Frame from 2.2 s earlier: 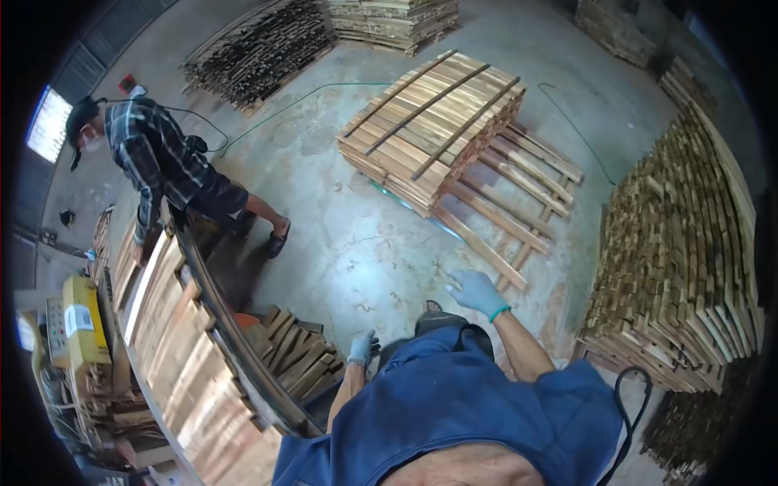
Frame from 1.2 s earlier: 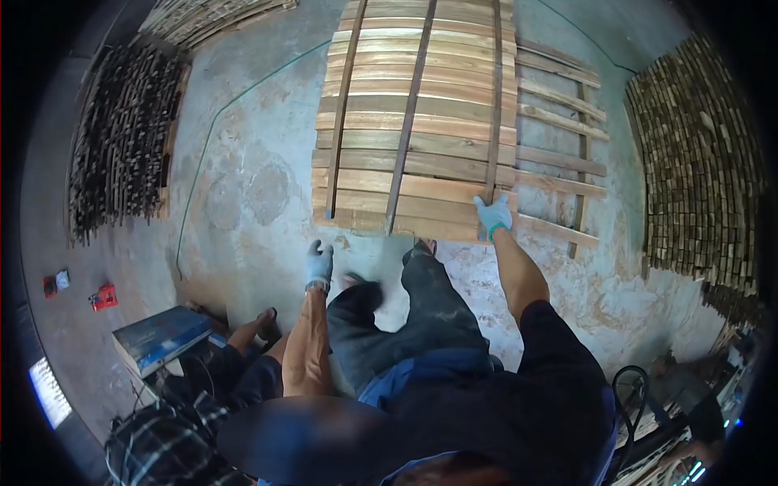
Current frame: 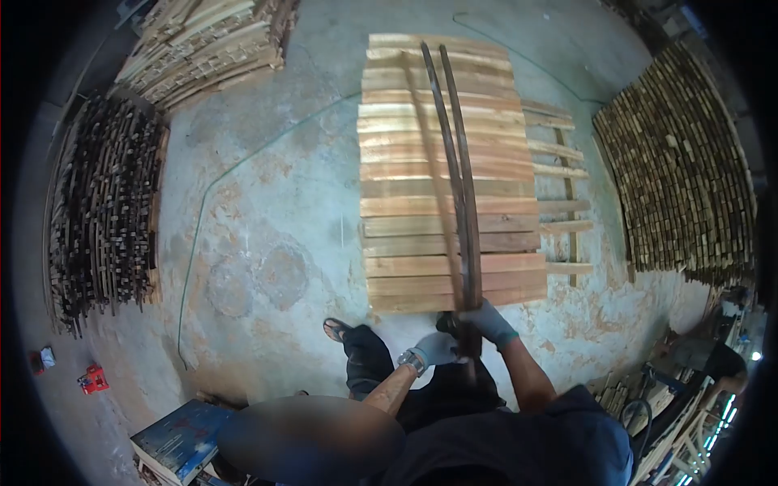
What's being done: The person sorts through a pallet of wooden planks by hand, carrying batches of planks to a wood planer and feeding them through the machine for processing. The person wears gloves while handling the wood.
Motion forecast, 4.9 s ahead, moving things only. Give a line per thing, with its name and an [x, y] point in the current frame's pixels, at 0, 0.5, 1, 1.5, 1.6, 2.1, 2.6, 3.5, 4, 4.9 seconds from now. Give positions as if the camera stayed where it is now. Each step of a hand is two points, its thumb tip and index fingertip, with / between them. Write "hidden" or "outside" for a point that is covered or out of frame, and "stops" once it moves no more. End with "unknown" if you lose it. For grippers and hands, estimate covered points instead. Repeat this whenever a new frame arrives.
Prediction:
bunch of dark wooden spacer sticks: [461, 194] [327, 226] [109, 191] [80, 241] [79, 237] [77, 243] [70, 244] [64, 230] hidden hidden
left hand: [451, 345]/[447, 340] [369, 327]/[393, 319] [89, 218]/[100, 206] [45, 223]/[48, 218] [44, 221]/[46, 218] [41, 216]/[42, 215] [40, 204]/[47, 200] [53, 196]/[48, 207] [114, 153]/[121, 161] [205, 74]/[210, 76]
right hand: [460, 316]/[458, 302] [386, 395]/[391, 380] [198, 238]/[179, 211] [87, 145]/[79, 139] [80, 143]/[72, 139] [62, 140]/[56, 143] [59, 150]/[50, 155] [52, 204]/[46, 205] [79, 179]/[76, 190] [178, 237]/[183, 244]

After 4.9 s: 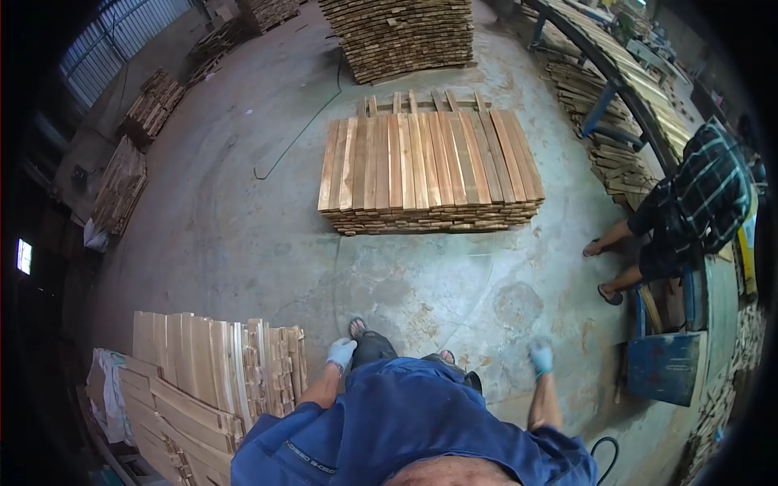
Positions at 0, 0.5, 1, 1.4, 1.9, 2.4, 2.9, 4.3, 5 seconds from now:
batch of light wooden planks: [379, 160] [379, 160] [379, 160] [379, 160] [377, 165] [373, 148] [371, 162] [361, 165] [366, 157]
left hand: [355, 341]/[353, 341] [304, 321]/[304, 327] [299, 238]/[299, 249] [316, 186]/[316, 195] [327, 176]/[328, 186] [361, 176]/[359, 182] [337, 165]/[337, 174] [342, 165]/[344, 173] [348, 154]/[351, 164]
right hand: [529, 343]/[531, 345] [427, 309]/[434, 309] [427, 278]/[428, 280] [427, 198]/[436, 211] [431, 199]/[433, 210] [379, 183]/[386, 189] [426, 162]/[426, 170] [386, 161]/[393, 168] [392, 151]/[382, 161]

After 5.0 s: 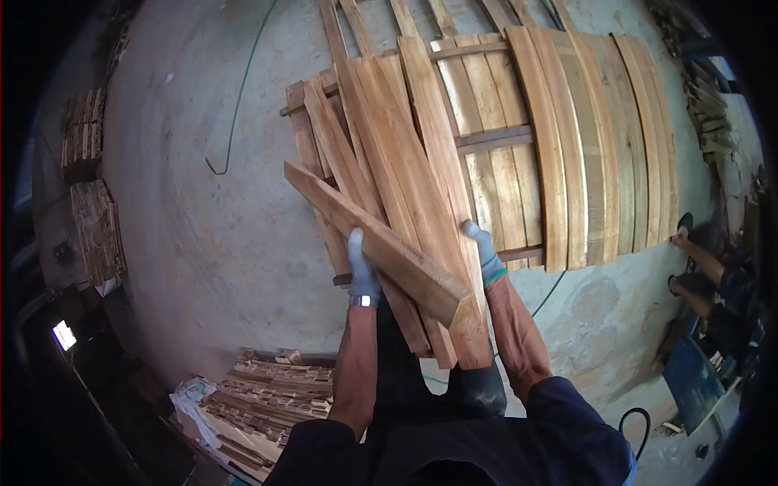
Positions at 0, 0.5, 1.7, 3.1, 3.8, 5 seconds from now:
batch of light wooden planks: [395, 209] [476, 269] hidden hidden hidden hidden
left hand: [353, 229]/[364, 219] [444, 326]/[450, 303] unknown
right hand: [467, 221]/[437, 219] [558, 313]/[525, 296] unknown

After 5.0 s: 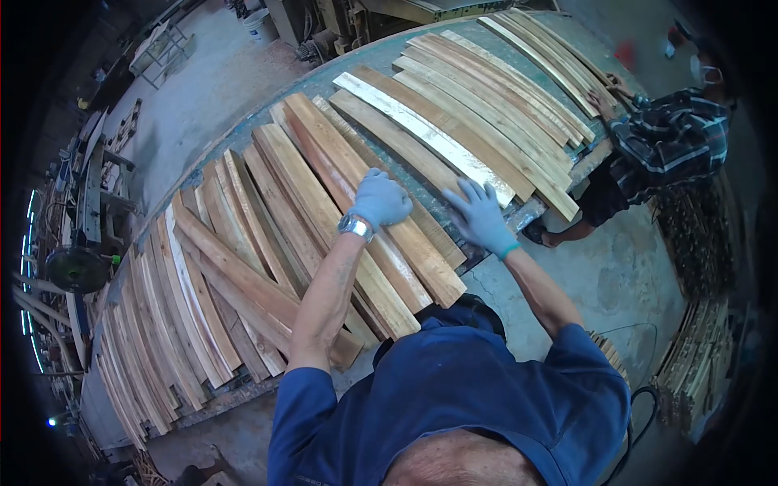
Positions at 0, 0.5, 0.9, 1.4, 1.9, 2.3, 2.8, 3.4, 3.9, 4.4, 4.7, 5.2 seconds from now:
batch of light wooden planks: [326, 225] [331, 215] [331, 215] [345, 225] [432, 173] stops
three pale wooden planks: [419, 140] [424, 132] [427, 122] [430, 94] stops
left hand: [404, 198]/[396, 204] [403, 202]/[405, 195] [403, 204]/[406, 191] [408, 202]/[411, 188] [529, 262]/[543, 237] [603, 360]/[610, 351] [654, 314]/[655, 311] [654, 335]/[650, 336] [658, 358]/[655, 357] [647, 385]/[646, 384] [639, 397]/[640, 393] [612, 410]/[609, 410]
right hand: [452, 217]/[445, 192] [411, 157]/[407, 139] [409, 136]/[409, 119] [507, 269]/[522, 247] [469, 435]/[465, 439] [530, 404]/[526, 404] [581, 383]/[576, 383] [598, 340]/[591, 337] [625, 331]/[619, 327] [635, 325]/[629, 321] [616, 354]/[607, 348] [604, 373]/[595, 361]

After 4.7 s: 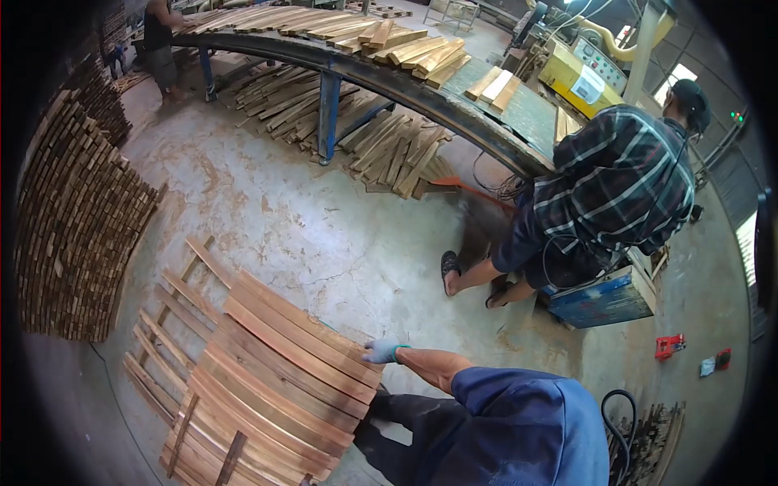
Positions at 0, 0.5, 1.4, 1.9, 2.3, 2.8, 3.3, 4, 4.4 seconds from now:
batch of reddish-brown wooden planks: [289, 367] [286, 364] [279, 375] [276, 379] [283, 381] [280, 387] [286, 392] [300, 403] [316, 400]
left hand: [312, 480]/[319, 485] [277, 442]/[277, 445] [271, 412]/[263, 428] [274, 404]/[273, 411] [266, 414]/[267, 419] [264, 411]/[274, 407] [275, 419]/[285, 410] [293, 438]/[302, 426] [298, 445]/[305, 429]
right hand: [363, 358]/[366, 348] [330, 353]/[342, 332] [319, 352]/[326, 336] [311, 380]/[320, 363] [309, 359]/[314, 350] [297, 361]/[297, 364] [297, 365]/[298, 374] [314, 389]/[315, 380] [329, 388]/[321, 388]

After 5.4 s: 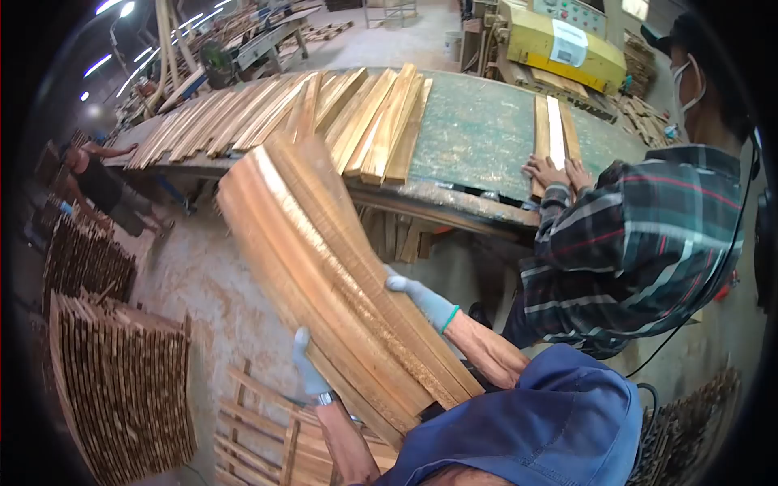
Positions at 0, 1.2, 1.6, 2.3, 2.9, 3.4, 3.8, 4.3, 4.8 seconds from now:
batch of reddish-brown wooden planks: [340, 286] [460, 127] [462, 136] hidden hidden hidden hidden hidden hidden
left hand: [302, 333]/[313, 316] [446, 132]/[437, 119] [345, 232]/[334, 211] [454, 451]/[457, 447] [515, 451]/[516, 449] [409, 484]/[416, 485] [386, 483]/[391, 485] [350, 484]/outside outside/[344, 484]
right hand: [388, 283]/[367, 263] [494, 125]/[496, 126] [505, 133]/[514, 140] [356, 409]/[342, 409] [374, 455]/[366, 448] [349, 449]/[334, 445] [341, 449]/[331, 446] [286, 454]/[272, 451] [344, 470]/[326, 474]

